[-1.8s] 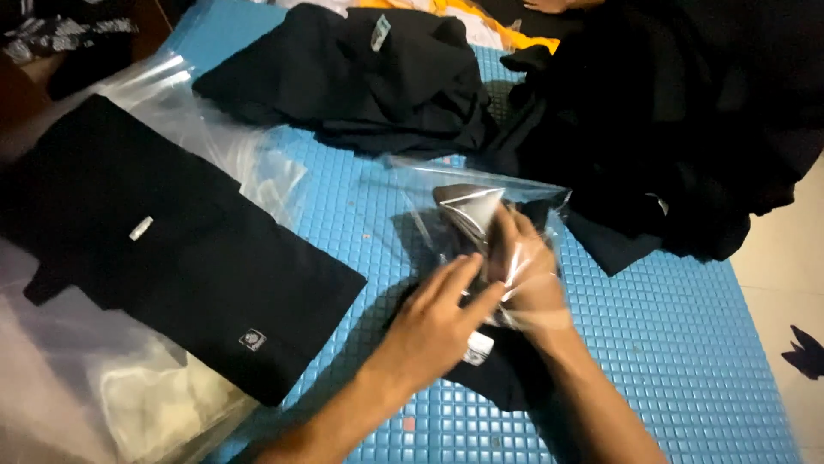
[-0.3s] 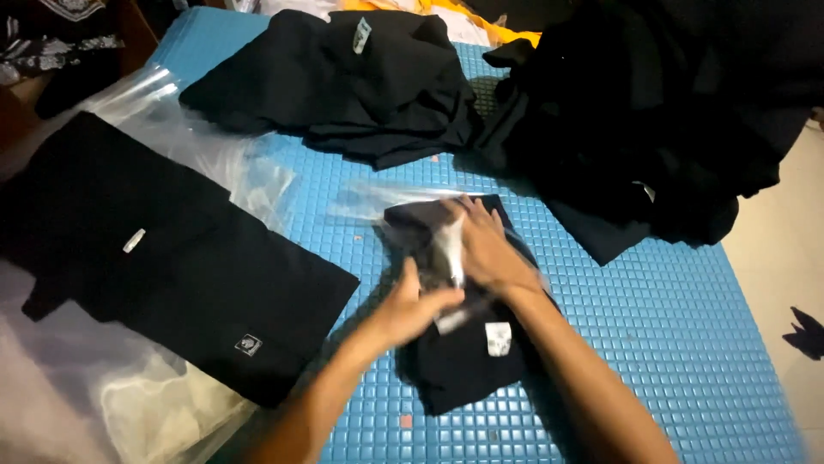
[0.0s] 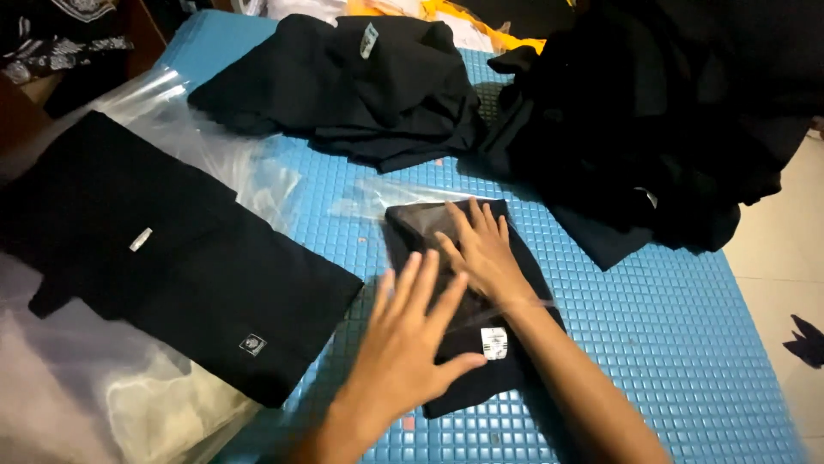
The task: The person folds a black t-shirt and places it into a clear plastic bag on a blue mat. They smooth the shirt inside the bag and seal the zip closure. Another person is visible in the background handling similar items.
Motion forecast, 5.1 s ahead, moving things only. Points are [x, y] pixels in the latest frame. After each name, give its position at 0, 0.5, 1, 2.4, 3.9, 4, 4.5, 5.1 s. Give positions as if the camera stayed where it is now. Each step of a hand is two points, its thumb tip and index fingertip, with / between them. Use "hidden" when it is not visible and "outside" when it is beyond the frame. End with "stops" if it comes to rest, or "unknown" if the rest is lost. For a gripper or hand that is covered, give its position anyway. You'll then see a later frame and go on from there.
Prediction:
folded black t-shirt: [466, 303] [454, 299] [466, 293] [472, 311] [455, 325] [452, 325] [458, 331] [461, 329]
clear plastic zip bag: [451, 251] [439, 249] [461, 223] [461, 220] [447, 227] [433, 222] [448, 231] [453, 235]
left hand: [484, 360]/[465, 271] [443, 332]/[487, 292] [439, 321]/[485, 292] [455, 332]/[491, 304] [431, 337]/[444, 311] [437, 343]/[449, 320] [438, 355]/[455, 330] [426, 350]/[448, 326]
right hand: [438, 236]/[446, 201] [422, 224]/[446, 190] [476, 189]/[473, 178] [474, 162]/[473, 139] [465, 154]/[454, 125] [417, 125]/[412, 140] [451, 126]/[444, 136] [448, 146]/[480, 114]

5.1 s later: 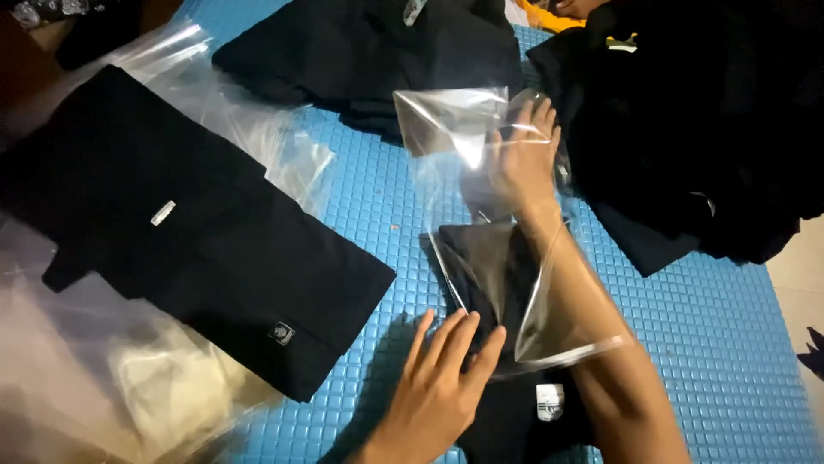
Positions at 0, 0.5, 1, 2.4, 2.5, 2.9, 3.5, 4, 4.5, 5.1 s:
folded black t-shirt: [512, 338] [517, 338] [501, 318] [558, 302] [558, 304] [546, 296] [532, 293] [526, 295] [518, 300] [511, 299]
clear plastic zip bag: [500, 232] [498, 234] [481, 227] [526, 249] [525, 251] [514, 242] [509, 235] [515, 236] [504, 240] [493, 240]
left hand: [471, 357]/[499, 334] [471, 361]/[514, 325] [456, 380]/[509, 336] [548, 421]/[534, 344] [538, 387]/[540, 330] [509, 370]/[528, 321] [510, 348]/[511, 304] [525, 396]/[522, 330] [510, 395]/[498, 341] [498, 379]/[501, 343]
right hand: [494, 133]/[531, 100] [520, 252]/[509, 232] [506, 242]/[506, 220] [512, 257]/[524, 217] [506, 258]/[517, 212] [514, 231]/[512, 208] [524, 225]/[533, 199] [521, 266]/[507, 203] [448, 234]/[478, 210] [489, 227]/[459, 201]

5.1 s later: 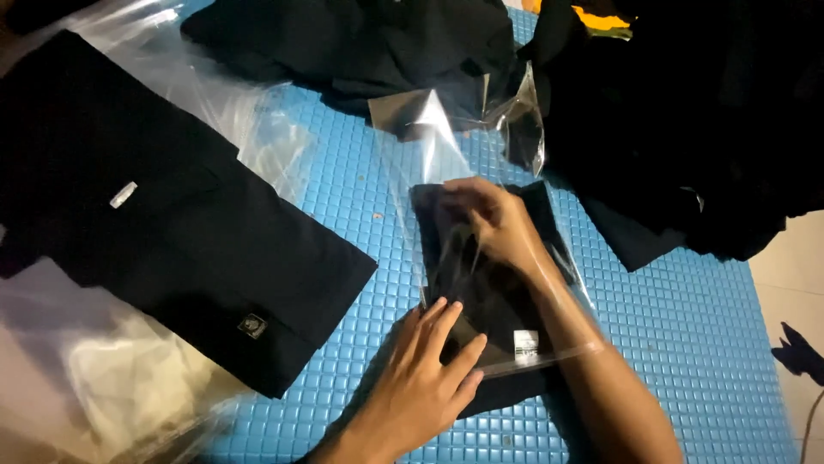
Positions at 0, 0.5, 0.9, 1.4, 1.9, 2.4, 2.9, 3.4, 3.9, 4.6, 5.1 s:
folded black t-shirt: [496, 294] [492, 293] [497, 292] [539, 309] [503, 261] [507, 251] [489, 242] [474, 236] [441, 224] [485, 248] [485, 243]
clear plastic zip bag: [479, 232] [482, 230] [484, 227] [536, 254] [488, 217] [510, 219] [487, 220] [473, 229] [452, 234] [504, 259] [499, 261]
left hand: [479, 376]/[483, 339] [463, 369]/[503, 323] [461, 369]/[506, 330] [456, 372]/[506, 343] [454, 368]/[499, 346] [447, 291]/[434, 258] [444, 306]/[447, 286] [407, 303]/[410, 262] [419, 327]/[418, 275] [453, 337]/[461, 310] [451, 353]/[459, 342]
right hand: [476, 218]/[446, 189] [505, 201]/[495, 170] [486, 220]/[486, 208] [513, 253]/[544, 265] [488, 187]/[474, 155] [530, 163]/[535, 149] [470, 177]/[478, 160] [471, 177]/[458, 168] [405, 141]/[414, 133] [505, 184]/[495, 170] [498, 167]/[510, 152]

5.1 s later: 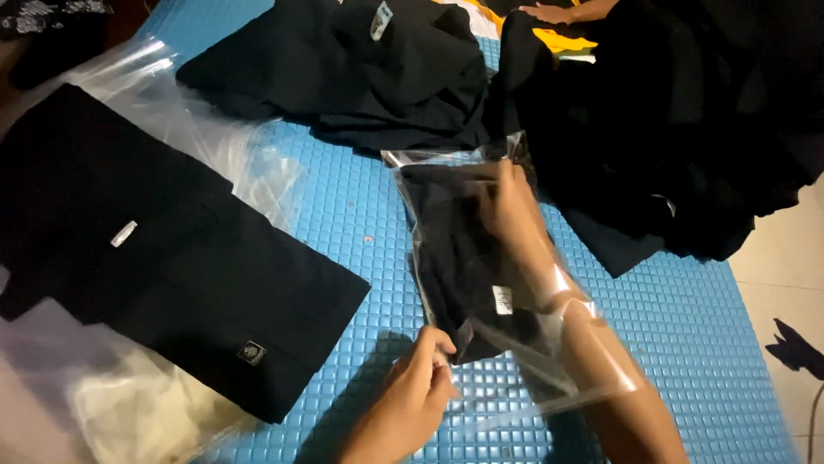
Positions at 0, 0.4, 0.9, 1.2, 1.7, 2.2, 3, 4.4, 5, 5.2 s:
clear plastic zip bag: [487, 277] [486, 280] [483, 284] [475, 286] [484, 280] [480, 281] [480, 291] [478, 291] [474, 288] [470, 297]
left hand: [446, 368]/[453, 358] [438, 383]/[442, 357] [433, 369]/[431, 367] [436, 380]/[428, 382] [436, 370]/[430, 375] [445, 392]/[442, 396] [432, 395]/[428, 393] [431, 399]/[421, 393] [426, 389]/[416, 385] [426, 392]/[415, 388]
right hand: [481, 188]/[491, 173] [450, 242]/[443, 210] [416, 229]/[424, 222] [422, 219]/[415, 217] [491, 206]/[507, 150] [474, 189]/[498, 158] [460, 192]/[495, 172] [435, 220]/[451, 186] [412, 269]/[420, 220] [404, 309]/[396, 257]

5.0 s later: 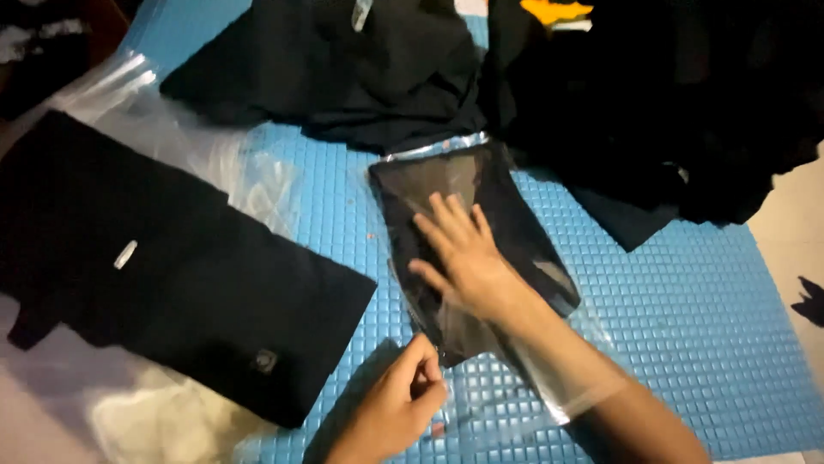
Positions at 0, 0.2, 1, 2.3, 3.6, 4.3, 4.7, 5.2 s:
folded black t-shirt: [466, 247] [465, 258] [473, 264] [444, 253] stops
clear plastic zip bag: [479, 281] [476, 291] [485, 294] [458, 286] [460, 283] [468, 286] [464, 289] [465, 283]
left hand: [438, 389]/[428, 386] [439, 391]/[427, 389] [441, 398]/[424, 394] [434, 399]/[422, 397] [426, 393]/[413, 388] stops
right hand: [415, 267]/[418, 216] [410, 309]/[397, 257] [488, 336]/[444, 297] [461, 303]/[452, 261] [381, 278]/[378, 218] [408, 205]/[445, 189] [376, 264]/[390, 196] [434, 290]/[440, 236]

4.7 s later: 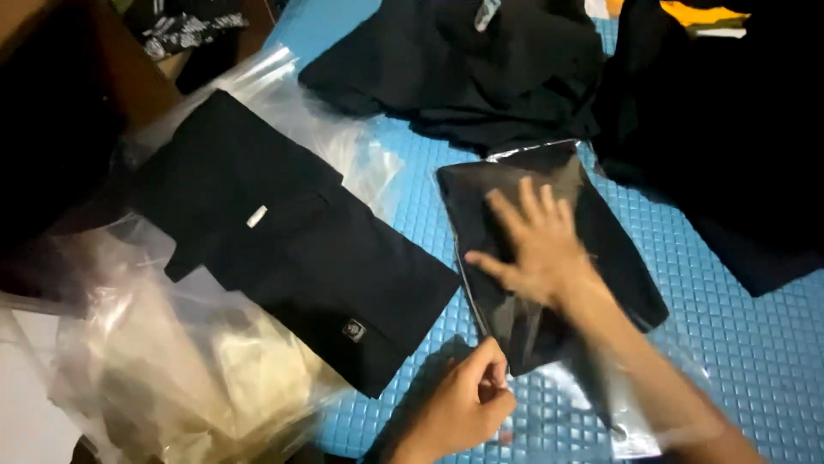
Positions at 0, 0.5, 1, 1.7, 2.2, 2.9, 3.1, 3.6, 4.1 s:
left hand: [502, 396]/[492, 386] [499, 394]/[492, 383] [504, 396]/[491, 388] [503, 393]/[483, 372] [537, 369]/[516, 297] [543, 341]/[511, 272] [540, 344]/[512, 276] [527, 228]/[504, 189] [525, 231]/[502, 197]
right hand: [467, 254]/[489, 190] [524, 289]/[537, 236] [562, 291]/[581, 242] [557, 291]/[561, 250] [527, 280]/[534, 239] [521, 268]/[533, 220] [514, 260]/[525, 212] [514, 221]/[533, 179] [541, 220]/[551, 191]

